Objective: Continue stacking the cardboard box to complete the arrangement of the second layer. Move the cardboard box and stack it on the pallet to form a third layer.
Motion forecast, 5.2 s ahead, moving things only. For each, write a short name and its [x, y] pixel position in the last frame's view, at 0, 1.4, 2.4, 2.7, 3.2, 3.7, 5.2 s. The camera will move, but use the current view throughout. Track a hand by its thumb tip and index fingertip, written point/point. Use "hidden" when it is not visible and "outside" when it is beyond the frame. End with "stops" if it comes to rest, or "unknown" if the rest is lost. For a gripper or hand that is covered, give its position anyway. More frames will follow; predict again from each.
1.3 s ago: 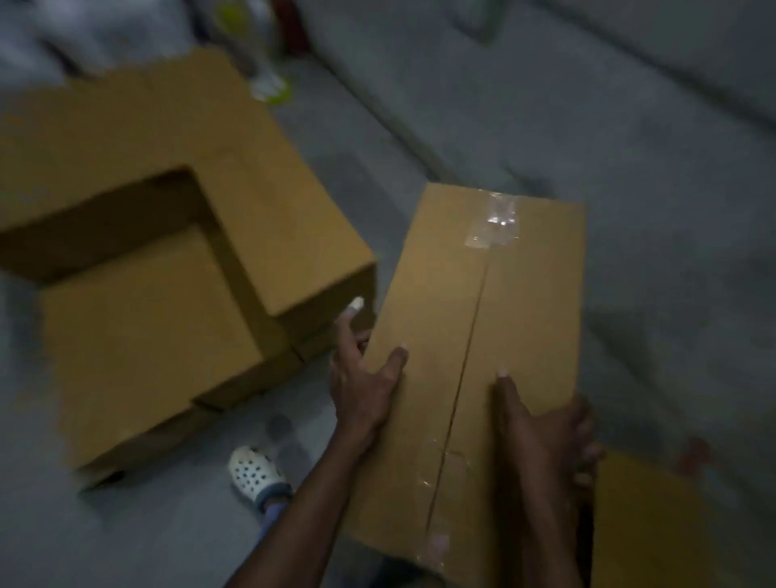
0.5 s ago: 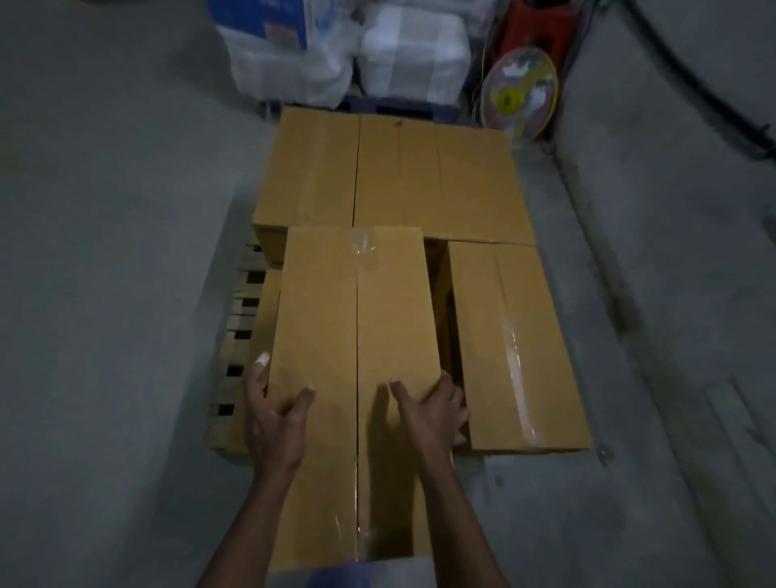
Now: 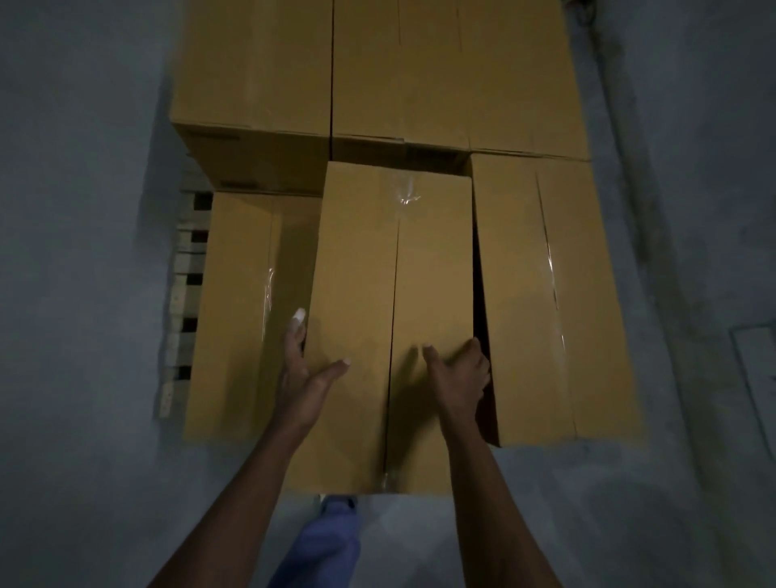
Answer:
taped brown cardboard box: [394, 315] [408, 289] [422, 294] stops
left hand: [349, 359]/[303, 309] [353, 471]/[305, 436] outside outside outside outside outside
right hand: [426, 345]/[472, 338] [431, 440]/[431, 434] outside outside unknown

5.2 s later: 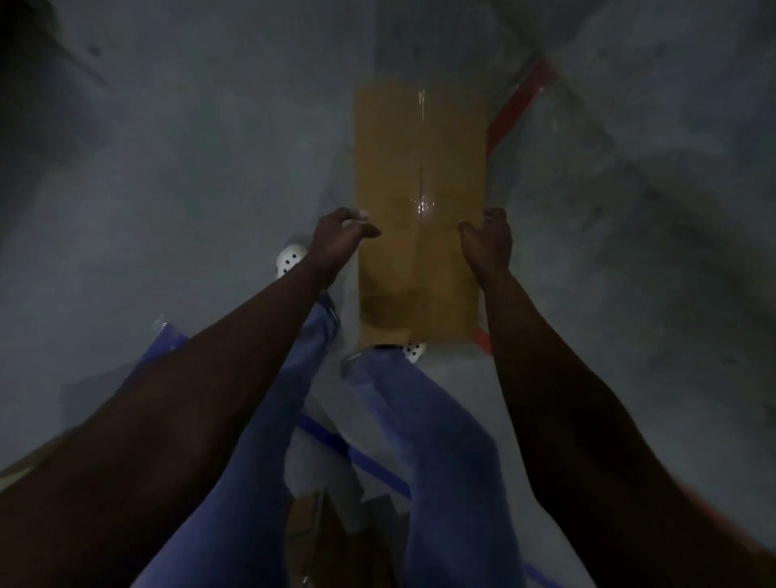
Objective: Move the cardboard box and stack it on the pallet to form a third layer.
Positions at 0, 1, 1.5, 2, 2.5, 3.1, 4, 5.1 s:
taped brown cardboard box: [420, 216] [404, 218] [175, 254] outside outside outside outside outside
left hand: [377, 234]/[369, 222] [371, 233]/[370, 233] outside unknown
right hand: [460, 223]/[482, 212] [436, 236]/[468, 236] [109, 96]/[186, 140] unknown

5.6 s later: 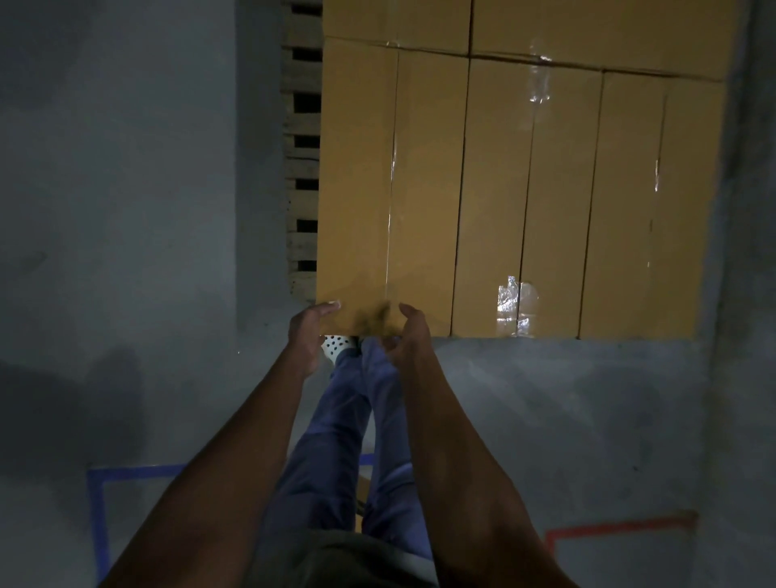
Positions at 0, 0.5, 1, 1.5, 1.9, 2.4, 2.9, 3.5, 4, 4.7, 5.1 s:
left hand: [342, 307]/[341, 303] [356, 322]/[349, 316] [378, 299]/[375, 290] [421, 420]/[434, 389] outside outside outside outside outside outside outside
right hand: [393, 308]/[391, 319] [412, 336]/[406, 343] [515, 298]/[514, 303] [461, 525]/[459, 523] outside outside outside outside outside outside outside

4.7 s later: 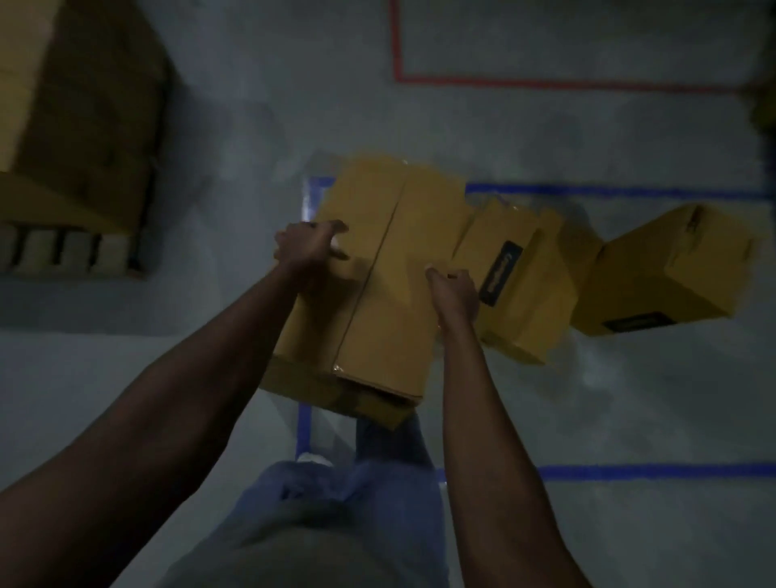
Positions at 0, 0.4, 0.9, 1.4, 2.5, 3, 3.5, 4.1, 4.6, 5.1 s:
taped brown cardboard box: [373, 276] [43, 377] outside outside outside outside outside outside outside outside
left hand: [340, 226]/[345, 241] outside outside outside outside outside outside outside outside outside
right hand: [429, 265]/[446, 278] [93, 380]/[154, 377] outside outside outside outside outside outside outside outside

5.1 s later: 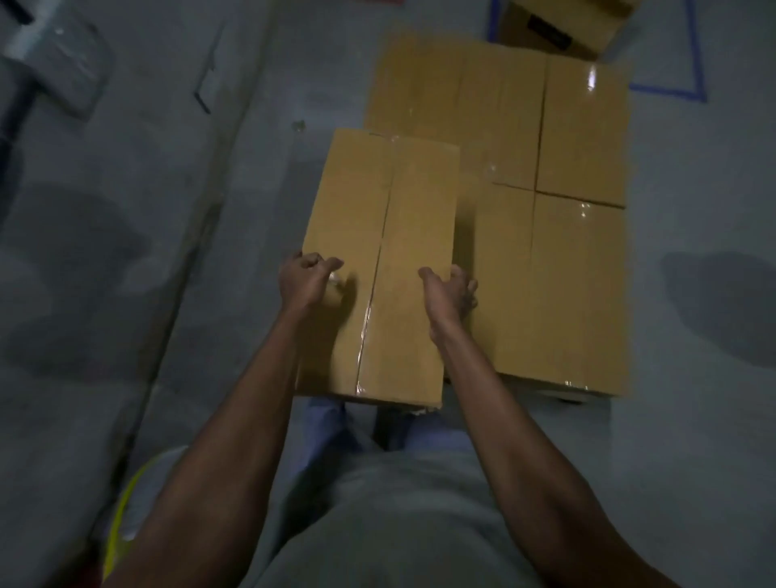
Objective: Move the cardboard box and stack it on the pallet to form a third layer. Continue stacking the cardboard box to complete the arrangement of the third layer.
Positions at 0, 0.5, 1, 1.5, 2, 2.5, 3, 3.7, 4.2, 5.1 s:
taped brown cardboard box: [378, 261] [370, 265] [358, 255] [354, 244] [365, 235] [367, 232] [370, 228] [371, 226] stops
left hand: [339, 262]/[328, 281] [295, 294]/[292, 302] [285, 312]/[279, 319] [277, 312]/[275, 317] [292, 306]/[293, 306] [298, 316]/[301, 310] [301, 316]/[306, 309] [302, 319]/[305, 315] [293, 309]/[302, 304] [395, 324]/[387, 285]
right hand: [420, 267]/[452, 266] [395, 335]/[408, 344] [364, 330]/[395, 329] [363, 335]/[413, 323] [371, 332]/[406, 315] [373, 327]/[400, 312] [378, 326]/[401, 311] [373, 329]/[402, 313] [373, 324]/[398, 308] [423, 349]/[446, 339]

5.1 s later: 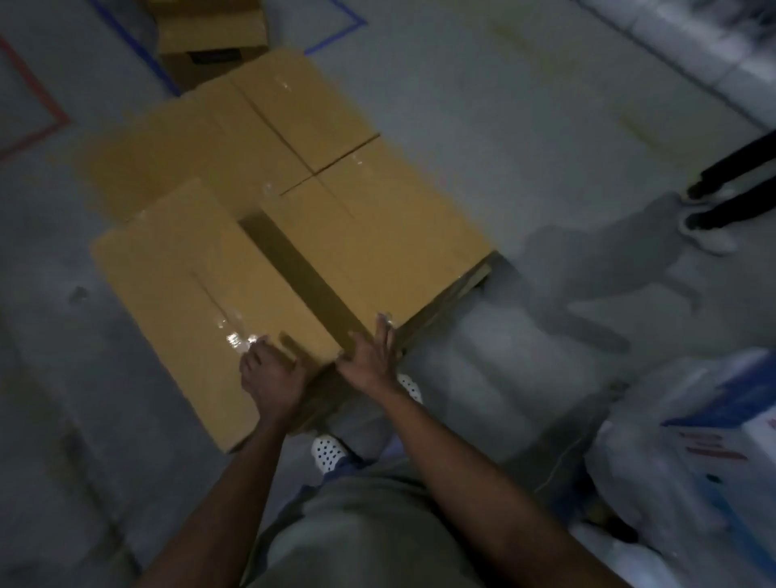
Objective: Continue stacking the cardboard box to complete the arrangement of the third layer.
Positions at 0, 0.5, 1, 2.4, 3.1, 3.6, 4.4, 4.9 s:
left hand: [301, 365]/[268, 345] [418, 298]/[409, 269] [534, 290]/[524, 261] [672, 100]/[659, 108] outside outside outside outside
right hand: [339, 359]/[349, 334] [539, 329]/[553, 325] [623, 336]/[625, 339] [738, 130]/[733, 138] outside outside outside outside

